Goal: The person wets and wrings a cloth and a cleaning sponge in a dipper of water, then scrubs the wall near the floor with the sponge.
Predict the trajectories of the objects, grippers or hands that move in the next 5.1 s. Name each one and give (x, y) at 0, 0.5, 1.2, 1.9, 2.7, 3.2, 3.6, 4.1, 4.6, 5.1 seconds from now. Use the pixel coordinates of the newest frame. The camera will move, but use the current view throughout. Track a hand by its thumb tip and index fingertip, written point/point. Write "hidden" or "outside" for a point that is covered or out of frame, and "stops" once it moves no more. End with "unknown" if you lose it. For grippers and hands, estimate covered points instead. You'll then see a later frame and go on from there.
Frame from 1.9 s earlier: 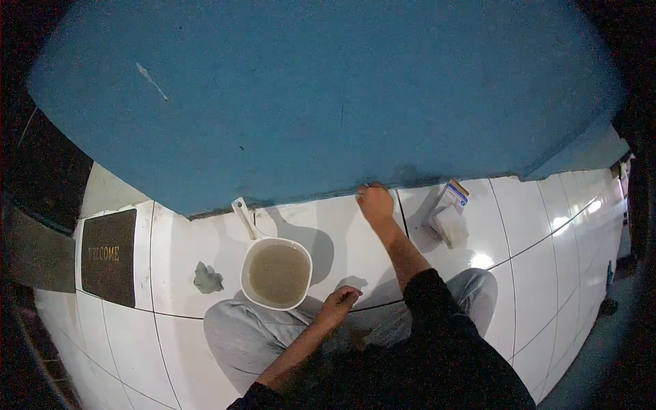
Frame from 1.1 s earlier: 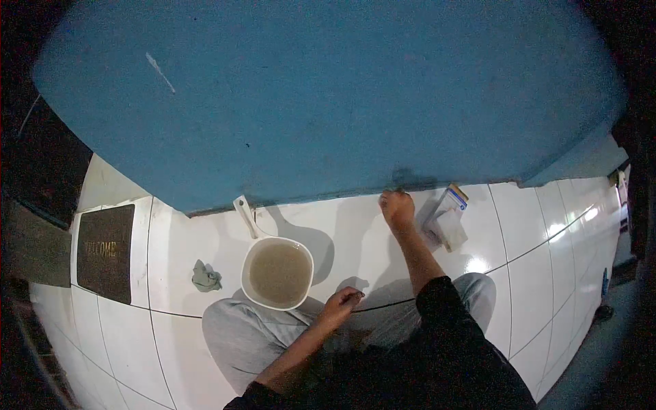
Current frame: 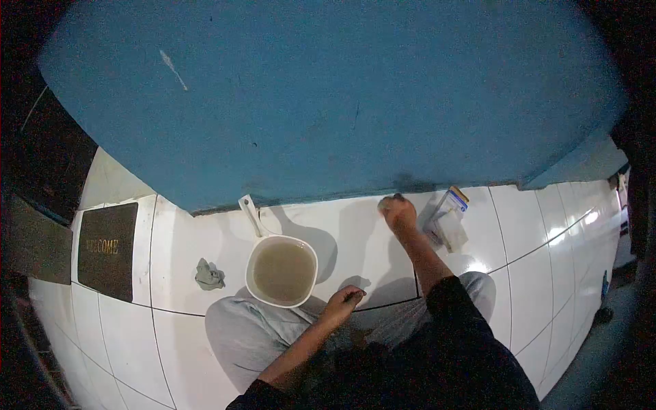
small grey-white cleaning sponge: (386, 204) (390, 209) (389, 224) (383, 210) (365, 214) (359, 218) (354, 232) (346, 223) (339, 221) (336, 218)
right hand: (384, 209)/(385, 205) (388, 215)/(388, 211) (386, 234)/(385, 232) (382, 216)/(383, 215) (359, 222)/(360, 216) (358, 225)/(358, 222) (355, 242)/(352, 237) (346, 232)/(343, 226) (339, 228)/(341, 224) (335, 223)/(335, 221)

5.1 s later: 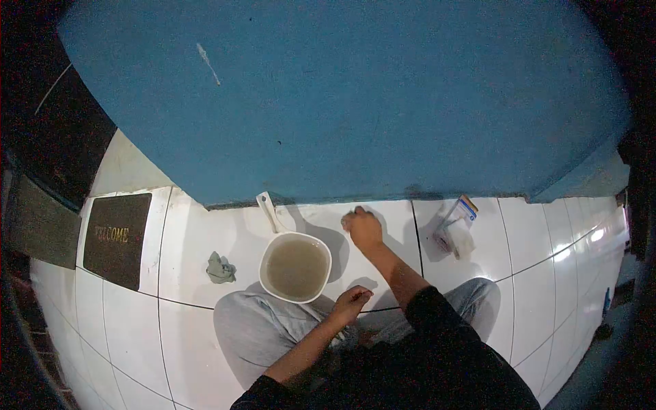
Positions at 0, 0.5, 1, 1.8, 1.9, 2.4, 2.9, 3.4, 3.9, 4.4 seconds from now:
small grey-white cleaning sponge: (350, 219) (347, 215) (353, 208) (369, 266) (368, 253) (368, 267) (360, 275) (362, 271) (363, 277) (360, 271)
small dark grey wet cloth: (359, 296) (357, 296) (357, 296) (361, 293) (358, 294) (321, 274) (313, 271) (306, 269) (310, 271) (311, 273)
left hand: (370, 294)/(371, 295) (369, 294)/(371, 295) (370, 295)/(371, 295) (368, 291)/(364, 303) (365, 289)/(362, 299) (326, 272)/(326, 269) (301, 272)/(302, 267) (307, 272)/(306, 266) stops
right hand: (348, 225)/(349, 222) (349, 219)/(348, 217) (354, 216)/(355, 214) (368, 269)/(367, 264) (367, 260)/(366, 256) (367, 272)/(367, 267) (359, 285)/(358, 276) (361, 278)/(362, 274) (362, 280)/(361, 276) (355, 280)/(360, 269)

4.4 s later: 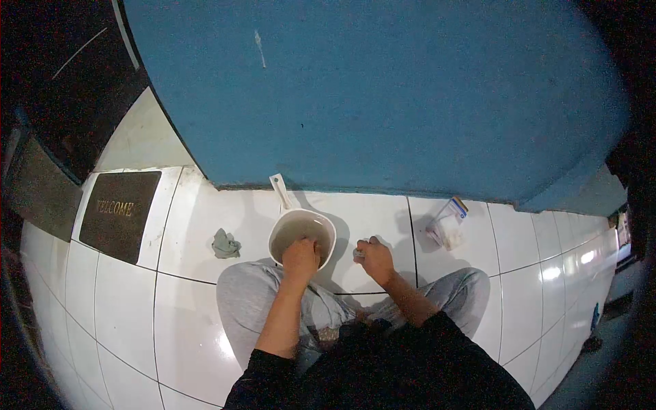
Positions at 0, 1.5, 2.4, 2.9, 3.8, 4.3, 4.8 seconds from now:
small grey-white cleaning sponge: (360, 252) (365, 235) (359, 249) (368, 257) (360, 201) (365, 238) (333, 222)
small dark grey wet cloth: (316, 248) (361, 249) (341, 267) (352, 266) stops
left hand: (317, 246)/(314, 242) (352, 266)/(360, 256) (343, 282)/(346, 277) (348, 282)/(351, 279) stops
right hand: (355, 261)/(360, 250) (359, 246)/(360, 238) (359, 256)/(358, 246) (366, 264)/(367, 258) (360, 208)/(360, 201) (360, 245)/(363, 239) (345, 215)/(344, 215)

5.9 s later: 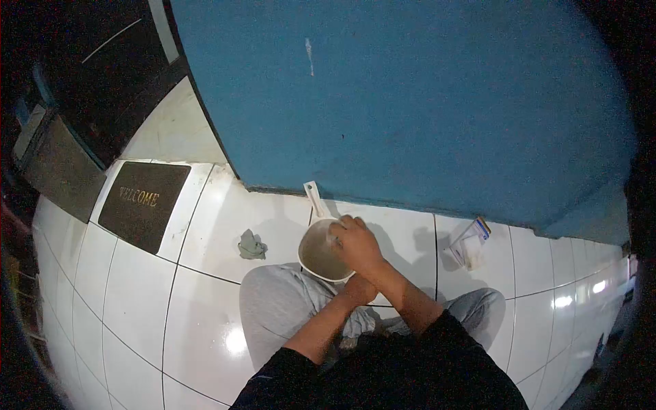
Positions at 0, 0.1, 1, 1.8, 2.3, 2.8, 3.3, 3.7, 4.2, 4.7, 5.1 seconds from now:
small grey-white cleaning sponge: (334, 238) (334, 246) (415, 250) (416, 240) (415, 215) (410, 223) (406, 241) (406, 210) (401, 216) (405, 242) (404, 234)
left hand: (381, 284)/(384, 276) (380, 283)/(383, 276) (390, 287)/(390, 286) (390, 291)/(392, 286) (389, 288)/(390, 284) (393, 288)/(391, 287) (392, 290)/(391, 287) (388, 288)/(387, 285) (389, 290)/(386, 289) stops
right hand: (334, 248)/(332, 233) (338, 249)/(337, 234) (412, 253)/(414, 249) (419, 242)/(421, 241) (415, 219)/(416, 214) (410, 228)/(412, 223) (404, 246)/(406, 241) (404, 214)/(405, 211) (399, 219)/(400, 215) (405, 246)/(405, 243) (403, 240)/(405, 235)

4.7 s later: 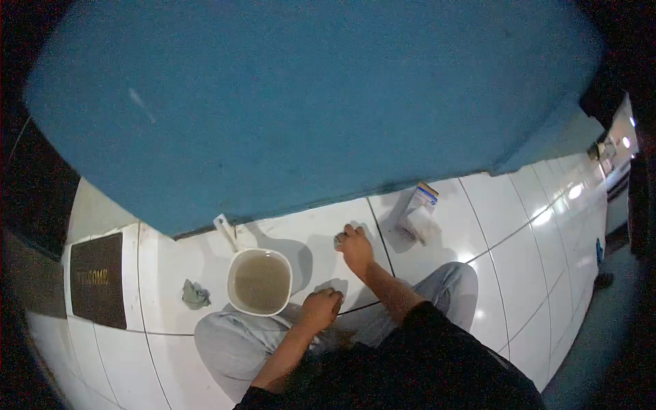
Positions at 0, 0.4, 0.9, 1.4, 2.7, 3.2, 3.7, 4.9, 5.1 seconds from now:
small grey-white cleaning sponge: (341, 240) (337, 232) (338, 234) (335, 231) (363, 206) (360, 202) (359, 197) (350, 200) (349, 219)
right hand: (343, 244)/(342, 241) (338, 239)/(338, 233) (338, 241)/(340, 234) (337, 236)/(337, 234) (364, 210)/(365, 205) (356, 206)/(358, 201) (354, 203)/(359, 195) (345, 203)/(355, 197) (348, 225)/(353, 216)

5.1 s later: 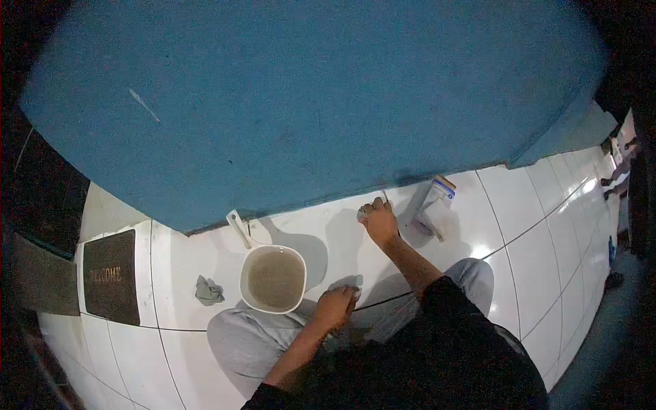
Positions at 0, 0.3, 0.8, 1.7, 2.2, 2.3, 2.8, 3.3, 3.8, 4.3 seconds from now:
small grey-white cleaning sponge: (365, 213) (366, 195) (379, 197) (383, 197) (385, 196) (385, 202) (386, 201) (391, 212) (398, 235) (392, 224)
right hand: (364, 220)/(369, 210) (365, 199)/(367, 195) (377, 205)/(378, 196) (383, 192)/(384, 193) (382, 201)/(384, 193) (385, 208)/(386, 198) (387, 203)/(386, 194) (390, 218)/(390, 213) (398, 238)/(400, 235) (388, 229)/(388, 220)

